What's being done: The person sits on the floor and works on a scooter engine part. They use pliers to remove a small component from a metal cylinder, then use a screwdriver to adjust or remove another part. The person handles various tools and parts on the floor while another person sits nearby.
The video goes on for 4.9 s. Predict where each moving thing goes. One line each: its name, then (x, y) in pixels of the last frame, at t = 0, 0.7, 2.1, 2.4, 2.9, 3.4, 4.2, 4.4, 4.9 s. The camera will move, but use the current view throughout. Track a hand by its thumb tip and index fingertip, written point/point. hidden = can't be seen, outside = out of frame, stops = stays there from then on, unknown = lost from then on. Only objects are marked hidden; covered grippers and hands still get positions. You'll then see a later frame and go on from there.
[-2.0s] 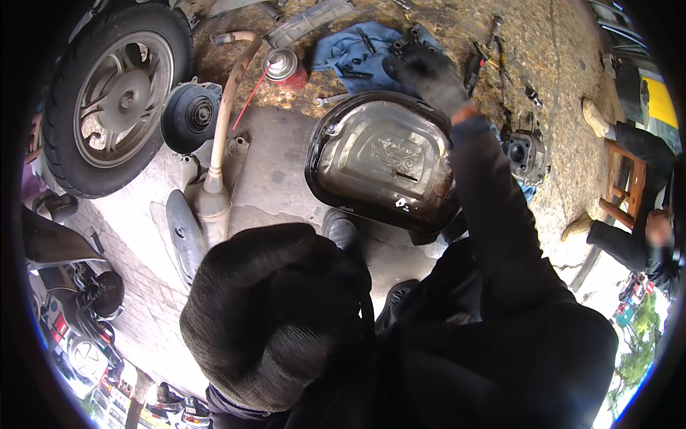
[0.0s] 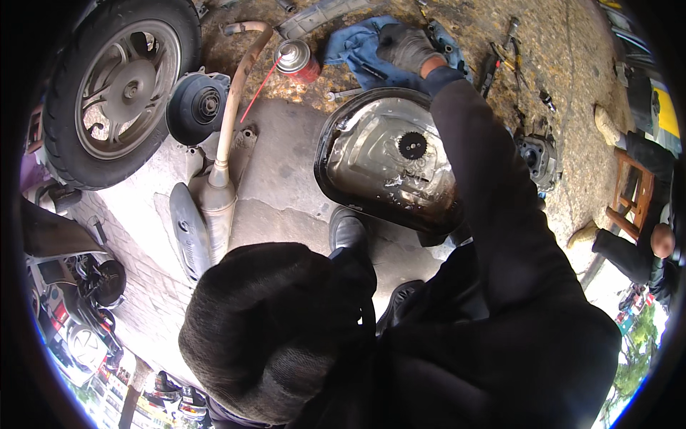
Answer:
black rocker arm holder: (428, 47) (428, 47) (428, 47) (428, 47) (428, 47) (424, 49) (378, 145) (387, 152) (387, 152)
right hand: (377, 51)/(382, 46) (371, 66)/(374, 60) (377, 43)/(377, 35) (374, 44)/(375, 41) (396, 110)/(400, 98) (435, 60)/(430, 45) (382, 168)/(378, 158) (401, 202)/(401, 188) (510, 209)/(509, 209)

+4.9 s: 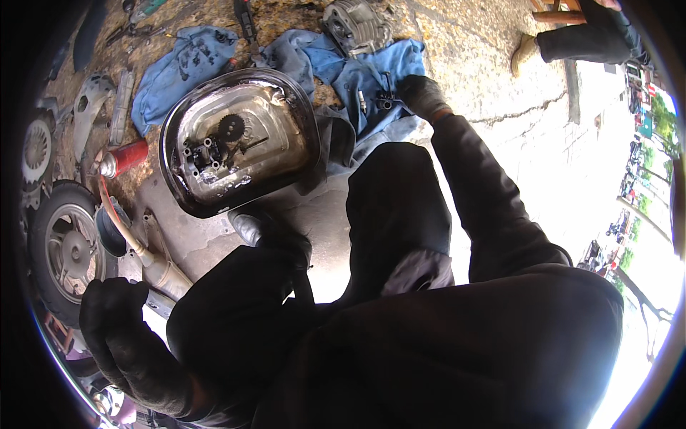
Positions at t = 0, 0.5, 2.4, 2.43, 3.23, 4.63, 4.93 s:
dark valve spring: (384, 95) (384, 95) (384, 95) (384, 95) hidden (341, 80) (313, 94)
dark valve spring: hidden hidden (404, 85) (403, 86) hidden (251, 117) (251, 117)
left hand: (110, 333)/(102, 284) (112, 333)/(102, 281) (116, 335)/(107, 292) (118, 332)/(107, 289) (125, 339)/(122, 294) (125, 340)/(120, 300) (130, 350)/(122, 298)
right hand: (397, 88)/(399, 88) (384, 94)/(393, 90) (409, 87)/(403, 75) (408, 88)/(402, 76) (353, 87)/(350, 77) (339, 84)/(345, 71) (280, 108)/(279, 90)

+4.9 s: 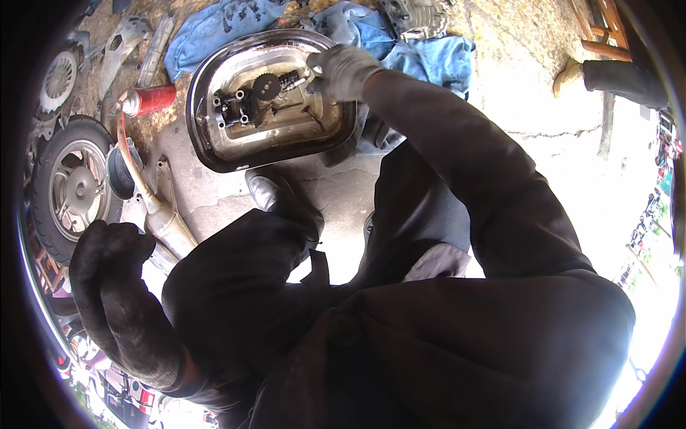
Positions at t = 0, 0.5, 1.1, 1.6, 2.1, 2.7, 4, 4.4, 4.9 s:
short silver metal cylinder: (426, 94) (426, 94) (426, 94) (426, 94) (434, 84) (454, 79) stops
dark valve spring: (357, 68) (304, 87) stops
left hand: (108, 292)/(114, 233) (97, 275)/(94, 220) (114, 271)/(101, 231) (116, 264)/(101, 241) (99, 286)/(98, 224) (99, 289)/(102, 220) (109, 281)/(108, 222) (449, 288)/(460, 195) (509, 365)/(573, 330)
right hand: (321, 75)/(323, 58) (448, 78)/(448, 72) (429, 72)/(429, 69) (419, 63)/(417, 57) (430, 86)/(433, 77) (416, 93)/(419, 90) (425, 98)/(429, 100) (428, 102)/(430, 101) (437, 91)/(446, 92)

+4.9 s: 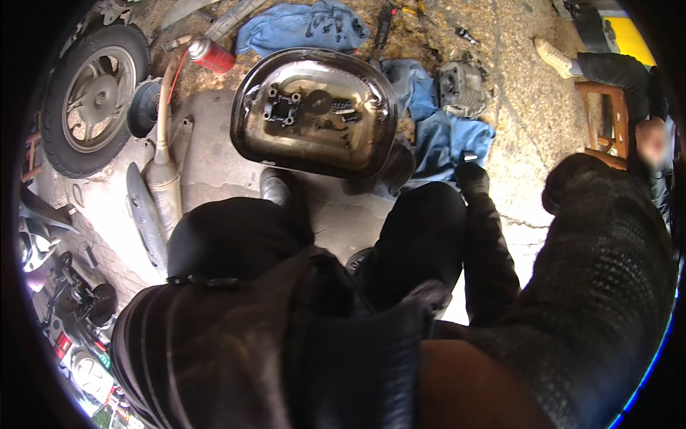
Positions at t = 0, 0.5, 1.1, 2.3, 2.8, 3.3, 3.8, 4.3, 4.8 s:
left hand: (516, 347)/(564, 307) (512, 373)/(569, 333) (457, 256)/(463, 200) (406, 164)/(397, 133) (257, 246)/(226, 224) (669, 157)/(653, 149) outside unknown
right hand: (450, 163)/(457, 166) (463, 160)/(465, 159) (465, 152)/(469, 155) (434, 160)/(438, 163) (567, 307)/(570, 302) unknown

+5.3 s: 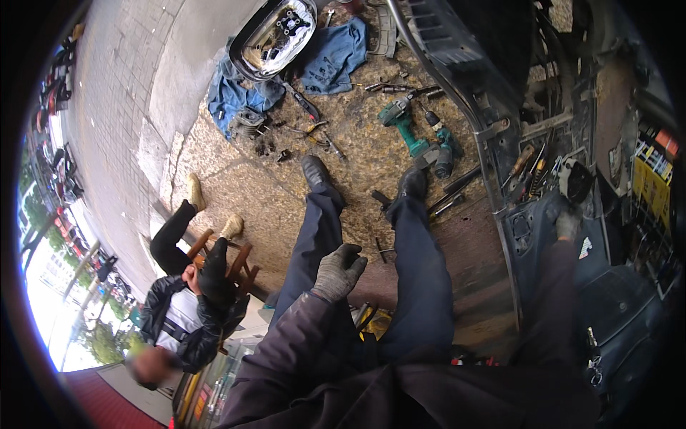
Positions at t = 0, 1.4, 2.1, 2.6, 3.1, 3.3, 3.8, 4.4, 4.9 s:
metal valve cover with dark interior: (576, 181) hidden (577, 179) (583, 172) (574, 170) (572, 170) (560, 173) (310, 99) (266, 98)
long steel bolt: hidden hidden hidden hidden hidden hidden (545, 175) (545, 175) (294, 91)
left hand: (365, 260)/(358, 250) (266, 167)/(273, 149) (314, 124)/(324, 113) (327, 118)/(334, 109) (330, 117)/(339, 109) (330, 121)/(336, 111) (381, 132)/(388, 128) (263, 93)/(312, 72) (238, 105)/(259, 83)
right hand: (561, 209)/(569, 200) (256, 74)/(258, 71) (579, 191)/(575, 192) (583, 184)/(578, 184) (577, 184)/(571, 183) (575, 183)/(571, 182) (562, 194)/(565, 189) (336, 102)/(341, 89) (271, 122)/(282, 127)

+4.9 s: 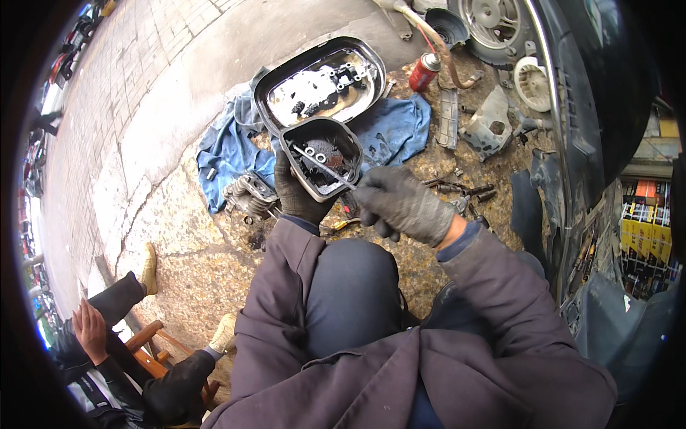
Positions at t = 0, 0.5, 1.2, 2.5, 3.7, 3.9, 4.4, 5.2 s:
metal valve cover with dark interior: (322, 157) (285, 173) (266, 166) (341, 131) (319, 64) (323, 63) (315, 67) (332, 63)
left hand: (277, 150)/(317, 130) (243, 172)/(281, 148) (224, 168)/(260, 141) (316, 136)/(332, 133) (309, 153)/(326, 153) (308, 154)/(326, 153) (310, 114)/(309, 105) (307, 80)/(303, 70)
right hand: (356, 190)/(364, 205) (338, 86)/(340, 94) (321, 114)/(318, 116) (356, 126)/(346, 108) (318, 74)/(323, 46) (330, 61)/(329, 56) (329, 63)/(324, 62) (339, 62)/(337, 58)

